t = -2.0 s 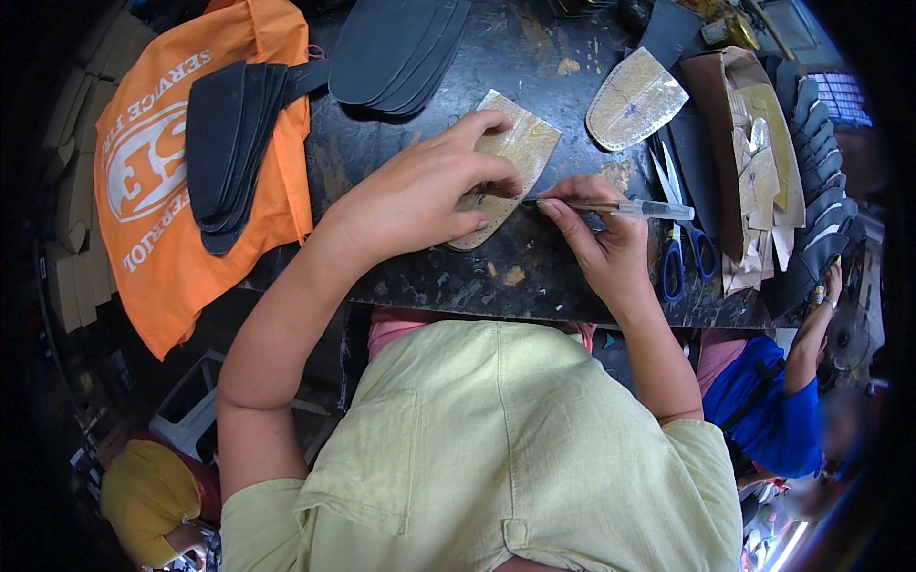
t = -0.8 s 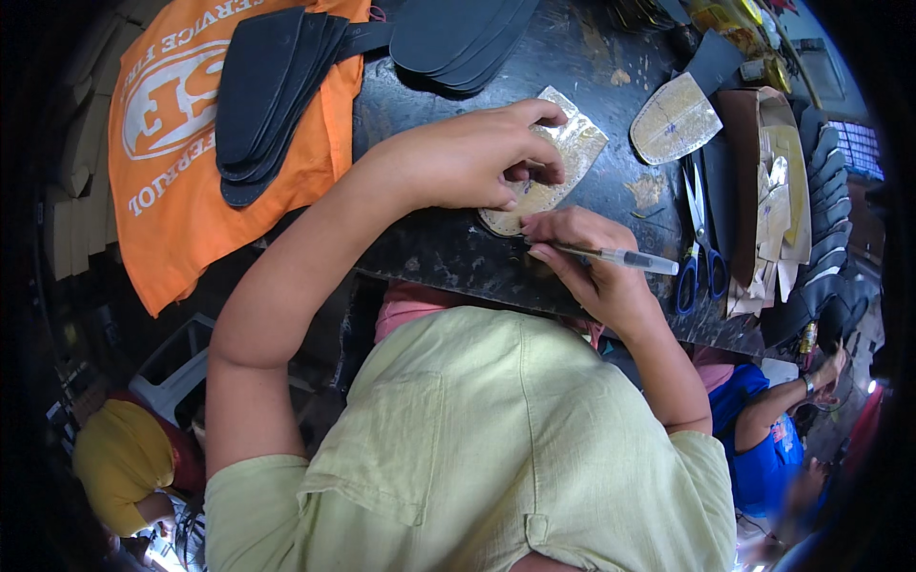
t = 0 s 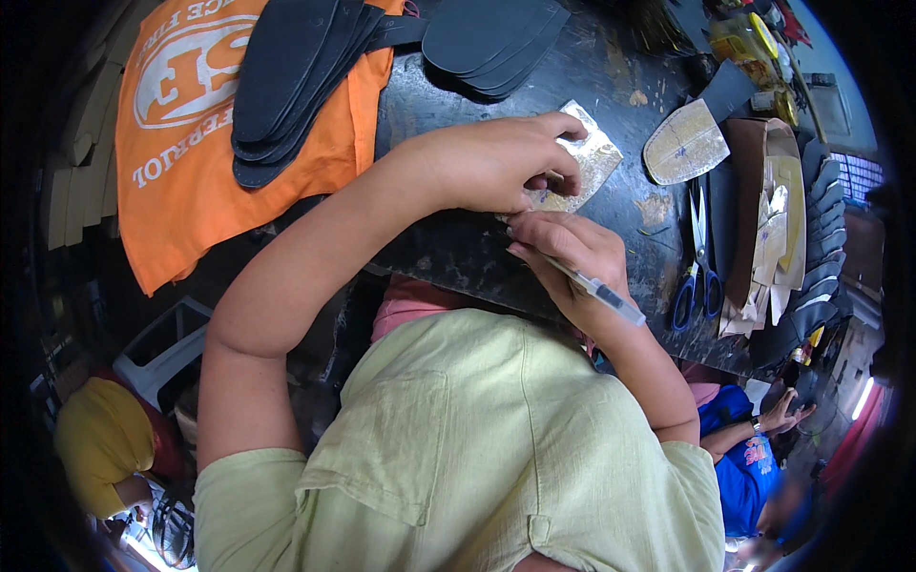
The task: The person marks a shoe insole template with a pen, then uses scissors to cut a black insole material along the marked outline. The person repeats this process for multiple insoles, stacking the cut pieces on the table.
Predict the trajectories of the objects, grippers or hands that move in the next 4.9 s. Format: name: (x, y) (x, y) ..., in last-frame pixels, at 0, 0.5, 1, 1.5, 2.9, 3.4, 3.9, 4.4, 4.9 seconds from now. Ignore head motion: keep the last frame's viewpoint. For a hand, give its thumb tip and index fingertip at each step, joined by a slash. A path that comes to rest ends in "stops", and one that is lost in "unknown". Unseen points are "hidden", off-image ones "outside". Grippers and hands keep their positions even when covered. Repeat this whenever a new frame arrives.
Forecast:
clear pen: (580, 279) (600, 272) (697, 195) (581, 173) (608, 127) (670, 110) (668, 189) (661, 183) (644, 206)
tan glossy insole template: (567, 169) (566, 169) (556, 166) (555, 161) (545, 177) (556, 167) stops
left hand: (525, 198)/(568, 188) (527, 198)/(571, 186) (547, 246)/(562, 199) (541, 272)/(550, 238) (551, 264)/(552, 223) (548, 249)/(563, 200) (521, 219)/(558, 176) stops
right hand: (512, 251)/(523, 236) (528, 255)/(543, 245) (626, 189)/(626, 170) (524, 220)/(523, 207) (543, 153)/(547, 148) (614, 101)/(613, 94) (606, 191)/(612, 187) (602, 185)/(606, 189) (591, 198)/(596, 192)

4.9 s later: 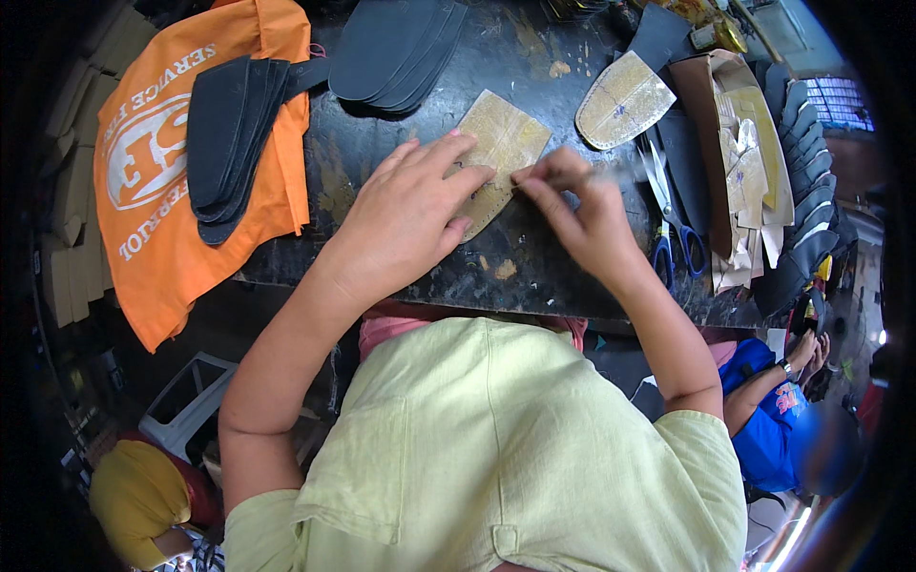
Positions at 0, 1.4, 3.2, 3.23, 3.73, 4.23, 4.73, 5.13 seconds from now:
clear pen: (587, 176) (563, 188) (558, 182) (559, 184) (548, 201) (542, 181) (540, 184) (536, 178)
left hand: (460, 219)/(487, 170) (447, 211)/(490, 167) (452, 212)/(493, 167) (451, 212)/(493, 167) (448, 215)/(493, 167) (441, 223)/(492, 170) stops
right hand: (528, 182)/(535, 175) (506, 207)/(512, 202) (487, 224)/(492, 220) (487, 224)/(488, 220) (479, 228)/(489, 219) (471, 221)/(477, 212) (469, 217)/(477, 213) (457, 223)/(464, 210)

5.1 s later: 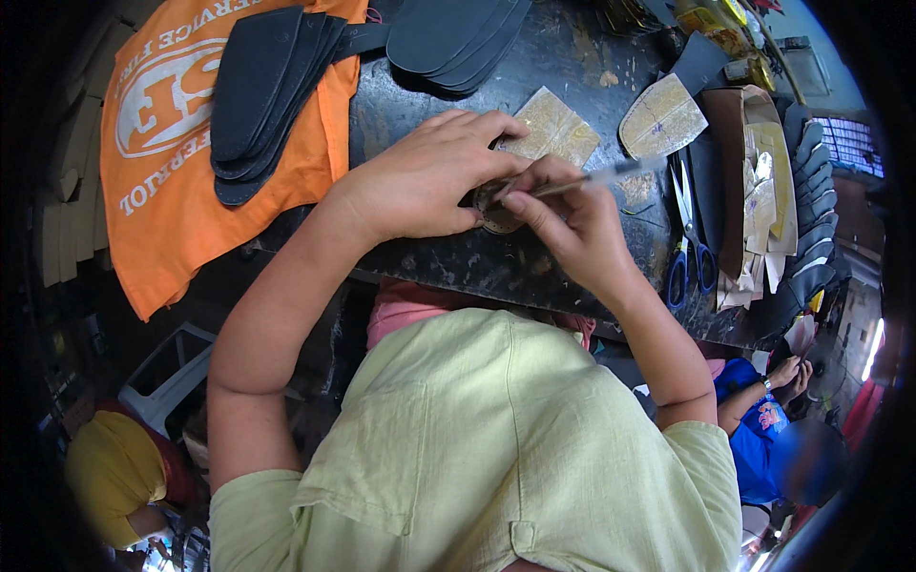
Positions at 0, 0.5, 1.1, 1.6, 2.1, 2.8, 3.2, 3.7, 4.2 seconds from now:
clear pen: (584, 180) (572, 198) (573, 186) (582, 172) (592, 143) (580, 157) (597, 128) (592, 140) (595, 151)
left hand: (479, 210)/(524, 172) (479, 209)/(535, 166) (480, 201)/(545, 131) (477, 201)/(546, 124) (478, 202)/(545, 120) (485, 188)/(547, 109) (485, 192)/(550, 103) stops
right hand: (501, 213)/(508, 202) (492, 216)/(507, 201) (497, 203)/(510, 198) (505, 184)/(509, 174) (517, 170)/(521, 161) (516, 170)/(518, 162) (522, 145)/(524, 144) stops

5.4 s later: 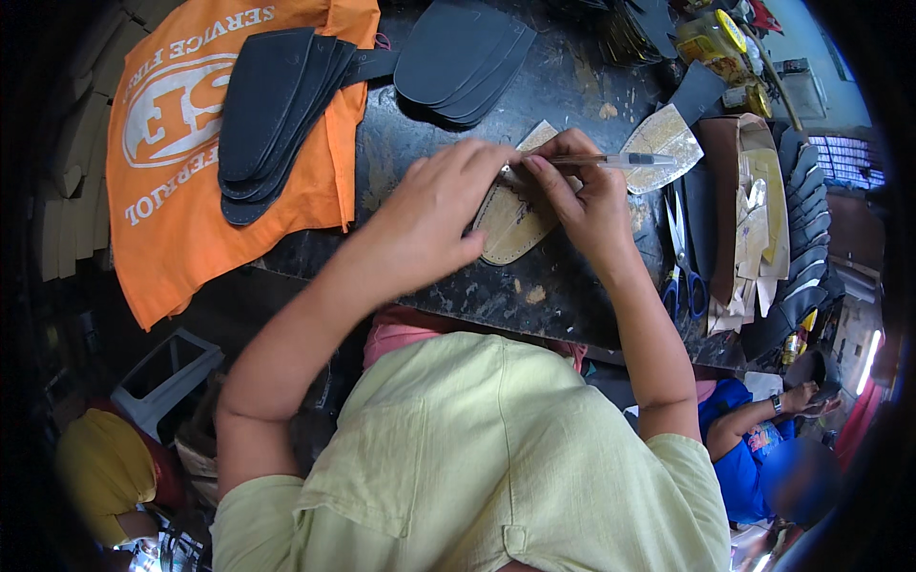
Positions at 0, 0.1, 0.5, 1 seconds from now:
clear pen: (598, 159) (597, 158) (575, 144) (561, 115)
left hand: (478, 223)/(517, 153) (480, 240)/(518, 213) (498, 248)/(513, 228) (480, 250)/(518, 217)
right hand: (532, 163)/(534, 160) (530, 162)/(532, 161) (533, 140)/(543, 150) (547, 165)/(571, 138)

